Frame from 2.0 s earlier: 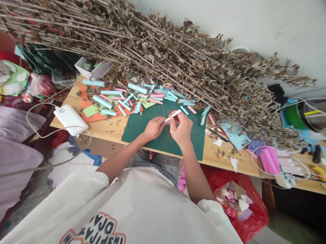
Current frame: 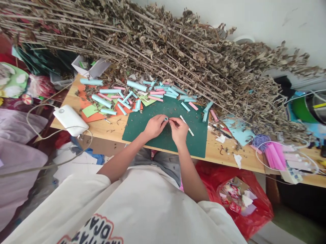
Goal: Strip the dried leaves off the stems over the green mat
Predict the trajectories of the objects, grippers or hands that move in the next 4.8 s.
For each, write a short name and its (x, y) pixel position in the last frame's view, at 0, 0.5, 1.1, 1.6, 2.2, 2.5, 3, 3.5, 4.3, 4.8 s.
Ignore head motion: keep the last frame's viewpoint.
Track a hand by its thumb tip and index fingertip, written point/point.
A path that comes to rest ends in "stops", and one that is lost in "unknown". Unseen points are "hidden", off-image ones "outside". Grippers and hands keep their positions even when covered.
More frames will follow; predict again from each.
right hand: (170, 120)/(168, 120) (178, 118)/(177, 118) (170, 120)/(169, 121) (171, 121)/(169, 122) (172, 122)/(170, 122) (168, 124)/(167, 121) (168, 122)/(165, 121) (169, 122)/(167, 119) (182, 124)/(180, 121) (176, 123)/(172, 123)

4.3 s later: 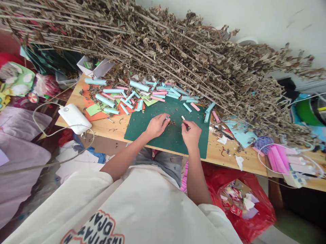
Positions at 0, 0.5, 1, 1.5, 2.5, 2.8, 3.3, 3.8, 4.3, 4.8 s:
right hand: (183, 124)/(182, 121) (178, 123)/(174, 123) (175, 118)/(171, 118) (174, 120)/(169, 120) (172, 121)/(171, 121) (173, 121)/(170, 115) (172, 122)/(169, 121) (172, 121)/(169, 119) (171, 122)/(174, 117) (172, 122)/(170, 121)

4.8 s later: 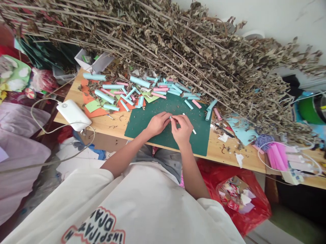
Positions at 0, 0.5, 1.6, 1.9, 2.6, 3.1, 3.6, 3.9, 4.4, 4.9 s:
white pen-like stick: (190, 123) (190, 123) (187, 124) (189, 111) (179, 115) (180, 114) (175, 112) (187, 113) (181, 114) (176, 114)
right hand: (173, 119)/(171, 118) (172, 120)/(170, 118) (188, 121)/(187, 121) (192, 112)/(191, 107) (180, 117)/(178, 115) (181, 116)/(178, 114) (175, 114)/(172, 115) (187, 113)/(184, 113) (181, 116)/(179, 115) (177, 115)/(175, 116)

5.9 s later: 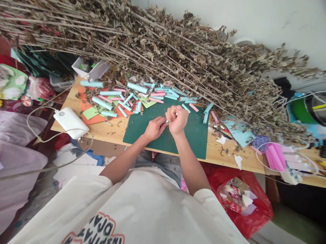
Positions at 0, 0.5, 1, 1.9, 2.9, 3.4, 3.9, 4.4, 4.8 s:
right hand: (179, 104)/(177, 120) (176, 106)/(175, 120) (187, 104)/(182, 120) (173, 109)/(173, 122) (195, 109)/(187, 124) (176, 108)/(177, 122) (177, 109)/(176, 122) (176, 107)/(176, 120) (181, 107)/(179, 122)

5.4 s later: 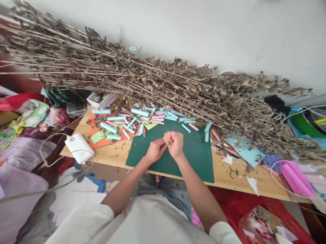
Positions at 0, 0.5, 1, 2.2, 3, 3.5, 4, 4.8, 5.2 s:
white pen-like stick: (171, 140) (195, 140) (184, 149) stops
light blue paper tube: (165, 143) (164, 141) (161, 138) (164, 140) (164, 138) (164, 141) (164, 142) (163, 147) (164, 150)
left hand: (169, 144)/(168, 146) (168, 141)/(167, 140) (163, 139)/(164, 136) (168, 141)/(168, 138) (166, 135)/(166, 137) (166, 136)/(167, 139) (165, 137)/(167, 140) (163, 127)/(164, 134) (166, 129)/(165, 136)
right hand: (173, 130)/(173, 143) (191, 135)/(188, 135) (170, 150)/(171, 145) (178, 143)/(175, 141) (169, 147)/(170, 145) (168, 150)/(169, 148) (168, 150)/(168, 147) (166, 154)/(166, 149) (168, 154)/(165, 153)

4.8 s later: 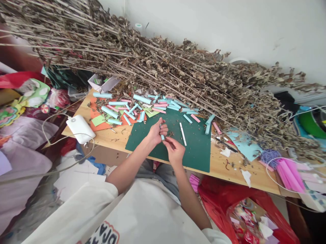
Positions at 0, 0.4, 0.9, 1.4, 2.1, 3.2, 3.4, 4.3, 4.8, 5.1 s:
light blue paper tube: (162, 135) (163, 137) (160, 136) (161, 132) (165, 129) (166, 130) stops
left hand: (164, 115)/(164, 122) (167, 117)/(165, 124) (160, 116)/(161, 123) (159, 119)/(159, 122) (170, 131)/(169, 129) (166, 133)/(169, 130) stops
right hand: (165, 141)/(165, 137) (166, 142)/(163, 140) (163, 142)/(160, 139) (166, 140)/(166, 136) (174, 134)/(174, 133) (173, 131)/(170, 131) (171, 132)/(168, 132) (174, 132)/(172, 130) (173, 133)/(172, 134) (175, 134)/(174, 133)

